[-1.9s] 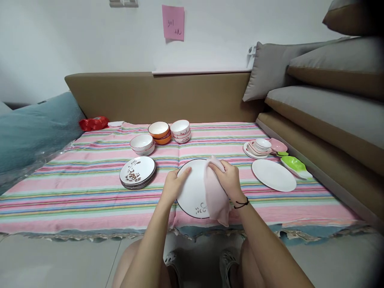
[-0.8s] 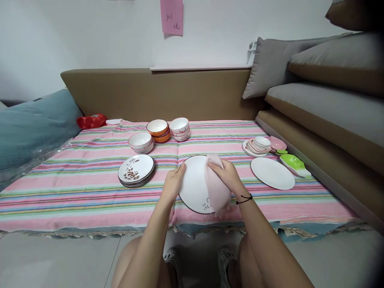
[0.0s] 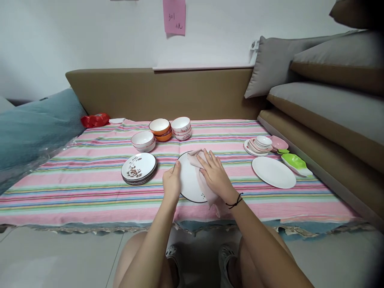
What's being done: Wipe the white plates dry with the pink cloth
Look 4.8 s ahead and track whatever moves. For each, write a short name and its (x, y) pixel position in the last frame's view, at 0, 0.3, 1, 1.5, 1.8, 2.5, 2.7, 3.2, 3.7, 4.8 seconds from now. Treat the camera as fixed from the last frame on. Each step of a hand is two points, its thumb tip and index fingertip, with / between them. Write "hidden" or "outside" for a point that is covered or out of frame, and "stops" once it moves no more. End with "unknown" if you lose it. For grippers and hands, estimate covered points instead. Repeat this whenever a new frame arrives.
white floral plate with dark rim: (198, 176) (196, 173) (200, 180) (195, 171) (198, 175) (196, 171) (199, 170) (202, 166) (199, 161) (201, 178)
pink cloth: (207, 179) (204, 179) (204, 181) (200, 177) (204, 179) (209, 186) (212, 186) (212, 185) (213, 193) (215, 187)
left hand: (180, 161)/(181, 175) (179, 160)/(182, 172) (186, 162)/(183, 177) (178, 161)/(177, 175) (184, 161)/(181, 176) (175, 157)/(181, 169) (174, 155)/(185, 168) unknown
right hand: (203, 169)/(197, 156) (185, 185)/(179, 170) (184, 179)/(184, 160) (181, 185)/(180, 171) (187, 175)/(190, 160) (209, 159)/(208, 160) (213, 158)/(213, 160) (218, 159)/(217, 161) (218, 157)/(216, 159) (215, 162)/(211, 157)

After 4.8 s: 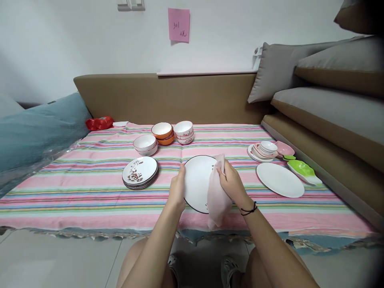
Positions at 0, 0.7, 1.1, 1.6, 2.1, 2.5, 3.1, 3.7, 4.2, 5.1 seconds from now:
white floral plate with dark rim: (203, 184) (204, 183) (209, 191) (199, 182) (201, 193) (202, 185) (202, 207) (195, 180) (197, 178) (202, 184)
pink cloth: (218, 194) (208, 186) (218, 192) (218, 195) (218, 199) (217, 194) (221, 203) (215, 194) (222, 196) (222, 195)
left hand: (184, 163)/(194, 171) (187, 163)/(195, 170) (203, 169)/(201, 182) (186, 164)/(191, 171) (192, 168)/(195, 177) (189, 165)/(192, 174) (199, 175)/(200, 187) (182, 161)/(186, 172) (182, 161)/(187, 168) (186, 164)/(194, 172)
right hand: (218, 167)/(214, 162) (196, 181)/(195, 169) (202, 172)/(203, 156) (216, 162)/(218, 172) (214, 167)/(218, 175) (215, 164)/(218, 172) (210, 171)/(217, 179) (214, 167)/(214, 172) (220, 164)/(228, 175) (216, 167)/(219, 173)

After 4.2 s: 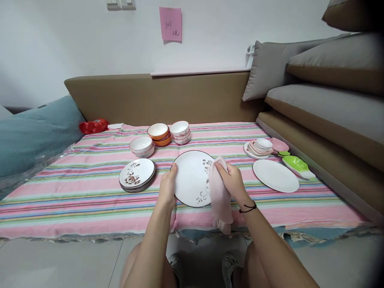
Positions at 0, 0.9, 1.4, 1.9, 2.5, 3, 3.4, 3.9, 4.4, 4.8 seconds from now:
white floral plate with dark rim: (195, 178) (200, 184) (194, 170) (199, 180) (197, 177) (193, 177) (198, 179) (200, 178) (200, 179) (200, 182)
pink cloth: (220, 195) (220, 194) (205, 192) (208, 188) (204, 197) (208, 190) (210, 191) (210, 195) (207, 193) (206, 196)
left hand: (179, 162)/(185, 169) (184, 164)/(191, 172) (179, 163)/(184, 170) (180, 164)/(188, 169) (179, 164)/(187, 168) (174, 165)/(182, 167) (180, 166)/(189, 171) stops
right hand: (217, 164)/(225, 174) (213, 166)/(216, 172) (182, 196)/(177, 177) (197, 177)/(194, 163) (193, 178)/(194, 160) (192, 182)/(194, 164) (195, 178)/(197, 161) (197, 178)/(200, 160) (192, 181)/(193, 162) (187, 186)/(186, 168)

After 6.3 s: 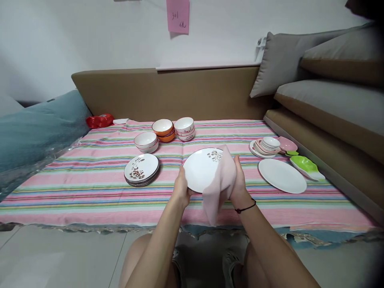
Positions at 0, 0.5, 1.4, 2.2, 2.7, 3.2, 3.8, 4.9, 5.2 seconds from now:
white floral plate with dark rim: (205, 170) (202, 173) (206, 202) (197, 176) (203, 190) (201, 180) (205, 184) (201, 176) (202, 178)
pink cloth: (220, 184) (227, 186) (218, 202) (218, 192) (222, 193) (221, 193) (210, 186) (206, 184) (208, 187)
left hand: (183, 166)/(194, 168) (178, 164)/(187, 165) (203, 173)/(196, 190) (177, 159)/(187, 169) (192, 165)/(195, 180) (184, 160)/(192, 170) (192, 163)/(197, 177) (181, 160)/(188, 174) (199, 168)/(193, 176)
right hand: (236, 153)/(213, 155) (225, 158)/(204, 167) (207, 172)/(208, 176) (217, 161)/(220, 170) (214, 163)/(210, 165) (216, 162)/(218, 168) (191, 182)/(188, 164) (188, 186)/(185, 174) (193, 180)/(191, 163)

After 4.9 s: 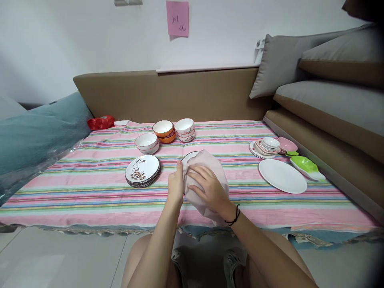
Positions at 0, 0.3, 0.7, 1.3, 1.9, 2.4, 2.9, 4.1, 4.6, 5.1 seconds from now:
white floral plate with dark rim: (202, 177) (203, 179) (208, 183) (204, 180) (204, 175) (199, 171) (203, 176) (202, 177) (202, 176) (200, 193)
pink cloth: (207, 184) (209, 187) (211, 190) (209, 192) (210, 193) (213, 197) (217, 195) (218, 191) (217, 192) (216, 204)
left hand: (182, 160)/(189, 175) (200, 168)/(194, 176) (189, 163)/(197, 177) (184, 162)/(194, 177) (184, 162)/(195, 174) (175, 162)/(186, 164) (179, 161)/(190, 165) (179, 161)/(190, 166) (179, 161)/(190, 166) (187, 164)/(194, 177)
right hand: (189, 186)/(186, 175) (193, 181)/(192, 163) (188, 189)/(186, 168) (197, 175)/(199, 159) (205, 174)/(207, 161) (218, 164)/(220, 153) (225, 162)/(219, 161) (221, 162)/(219, 153) (221, 163)/(219, 154) (210, 173)/(207, 166)

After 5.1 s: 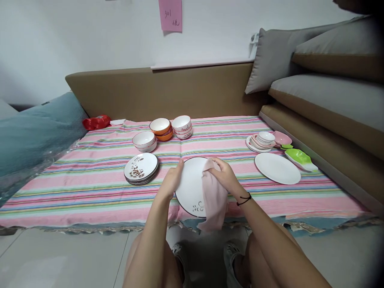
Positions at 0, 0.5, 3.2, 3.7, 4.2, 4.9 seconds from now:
white floral plate with dark rim: (198, 187) (195, 182) (215, 172) (220, 179) (198, 158) (210, 190)
pink cloth: (214, 197) (214, 194) hidden hidden (221, 189) (231, 183)
left hand: (185, 160)/(191, 173) (179, 158)/(187, 169) (195, 164)/(200, 171) (201, 163)/(204, 174) (182, 159)/(185, 166) (200, 172)/(196, 182)

